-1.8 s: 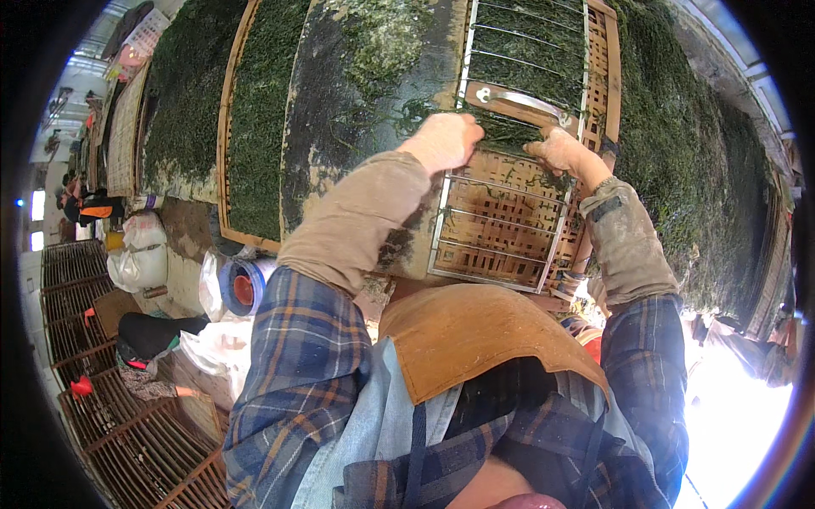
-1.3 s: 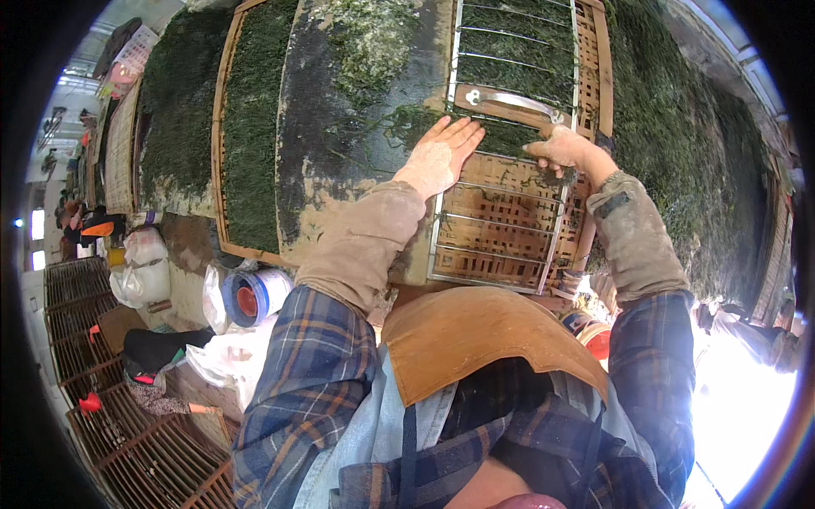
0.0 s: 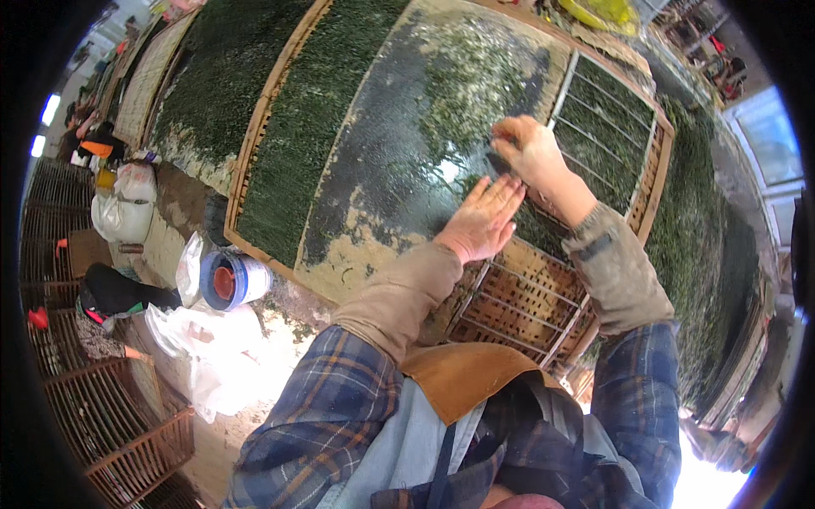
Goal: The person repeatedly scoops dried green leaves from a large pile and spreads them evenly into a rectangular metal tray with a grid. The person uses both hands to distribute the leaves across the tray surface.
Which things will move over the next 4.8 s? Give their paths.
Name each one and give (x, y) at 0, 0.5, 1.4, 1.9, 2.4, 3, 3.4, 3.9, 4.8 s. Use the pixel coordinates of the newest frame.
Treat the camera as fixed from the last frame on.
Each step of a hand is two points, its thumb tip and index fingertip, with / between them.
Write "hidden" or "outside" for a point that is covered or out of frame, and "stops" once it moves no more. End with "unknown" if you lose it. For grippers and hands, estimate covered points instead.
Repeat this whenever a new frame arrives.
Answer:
small bunch of green leaves: (537, 232) (537, 232) (552, 236) (564, 244) (570, 247) (553, 234) (537, 225) (572, 246) (542, 226)
left hand: (512, 224)/(521, 189) (514, 225)/(522, 188) (509, 237)/(521, 217) (494, 208)/(505, 193) (554, 229)/(560, 223) (503, 240)/(525, 218) (568, 280)/(589, 255) (555, 240)/(562, 237) (560, 258)/(573, 250)
right hand: (497, 143)/(499, 131) (460, 83)/(462, 76) (583, 271)/(580, 251) (498, 242)/(512, 211) (501, 241)/(505, 230) (585, 250)/(588, 246) (599, 269)/(608, 248) (604, 265)/(605, 255) (582, 273)/(586, 254)

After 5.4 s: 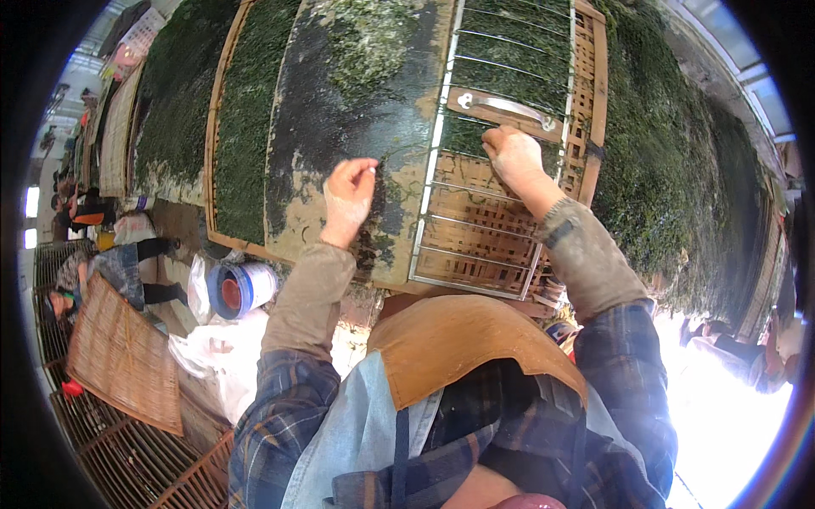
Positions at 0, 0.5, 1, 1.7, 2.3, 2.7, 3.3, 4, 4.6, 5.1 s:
wooden press block with metal handle: (506, 113) (506, 113) (506, 113) (506, 113) (506, 113) (506, 113) (506, 113) (506, 113) (498, 149) (498, 144)
small bunch of green leaves: (486, 143) (513, 143) (497, 144) (497, 144) (497, 144) (497, 144) (497, 144) (497, 144) hidden hidden
left hand: (369, 170)/(373, 163) (375, 220)/(371, 209) (398, 163)/(393, 161) (457, 132)/(451, 124) (448, 139)/(459, 110) (471, 136)/(477, 129) (485, 144)/(488, 140) (460, 156)/(457, 107) (464, 159)/(467, 116) (463, 155)/(463, 113)
right hand: (485, 145)/(487, 142) (469, 156)/(463, 146) (496, 139)/(498, 130) (542, 234)/(543, 220) (536, 199)/(542, 175) (534, 241)/(546, 211) (522, 212)/(556, 184) (531, 188)/(531, 156) (485, 144)/(497, 145) (511, 148)/(517, 133)

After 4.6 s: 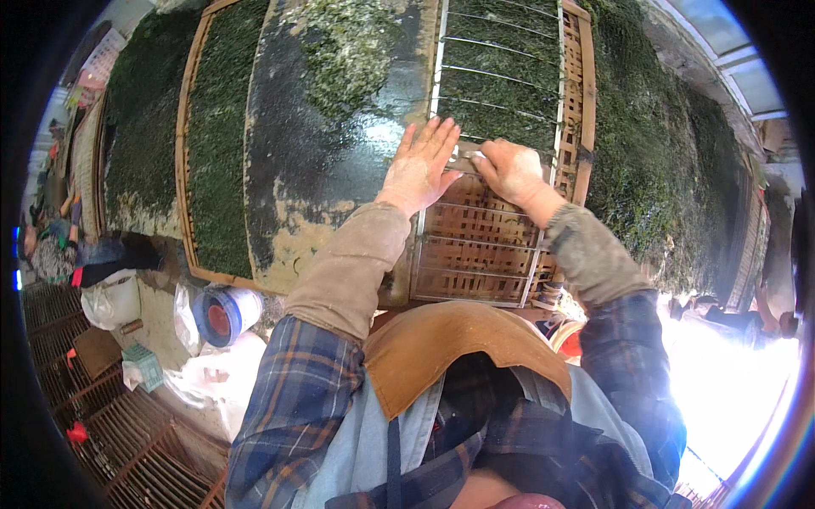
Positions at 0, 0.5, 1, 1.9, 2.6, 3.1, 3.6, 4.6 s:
large clump of stringy green leaves: hidden hidden hidden (640, 160) (679, 164) (656, 192) (701, 148) (763, 209)
left hand: (454, 172)/(455, 128) (453, 168)/(451, 124) (516, 184)/(523, 150) (641, 169)/(635, 140) (683, 159)/(687, 155) (652, 198)/(655, 185) (700, 128)/(714, 121) unknown
right hand: (477, 157)/(488, 157) (504, 160)/(511, 144) (623, 266)/(634, 256) (635, 254)/(647, 248) (635, 253)/(648, 247) (636, 255)/(648, 248) (636, 252)/(648, 245) (777, 232)/(765, 199)

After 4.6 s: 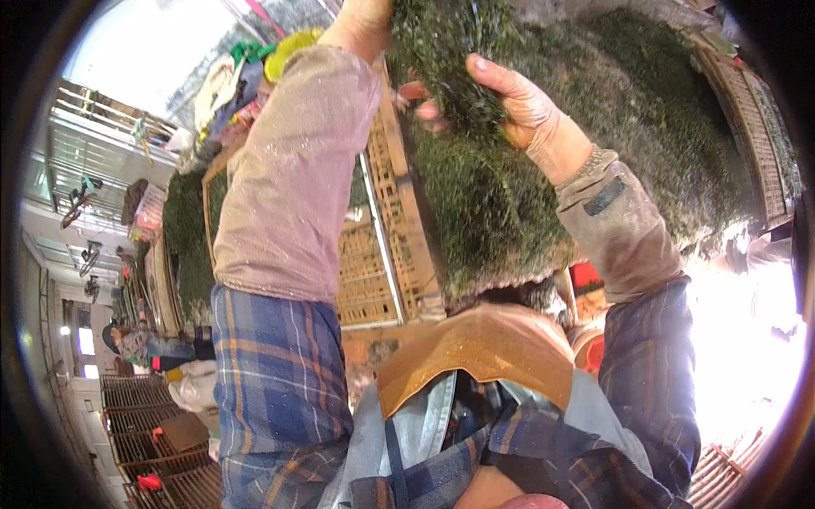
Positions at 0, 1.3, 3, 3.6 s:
large clump of stringy green leaves: (452, 64) (512, 142) (482, 158) (488, 83)
left hand: outside (452, 128)/(458, 106) (465, 178)/(457, 145) (489, 158)/(492, 143)
right hand: (463, 54)/(418, 63) (567, 98)/(564, 106) (479, 115)/(481, 129) outside/(459, 0)

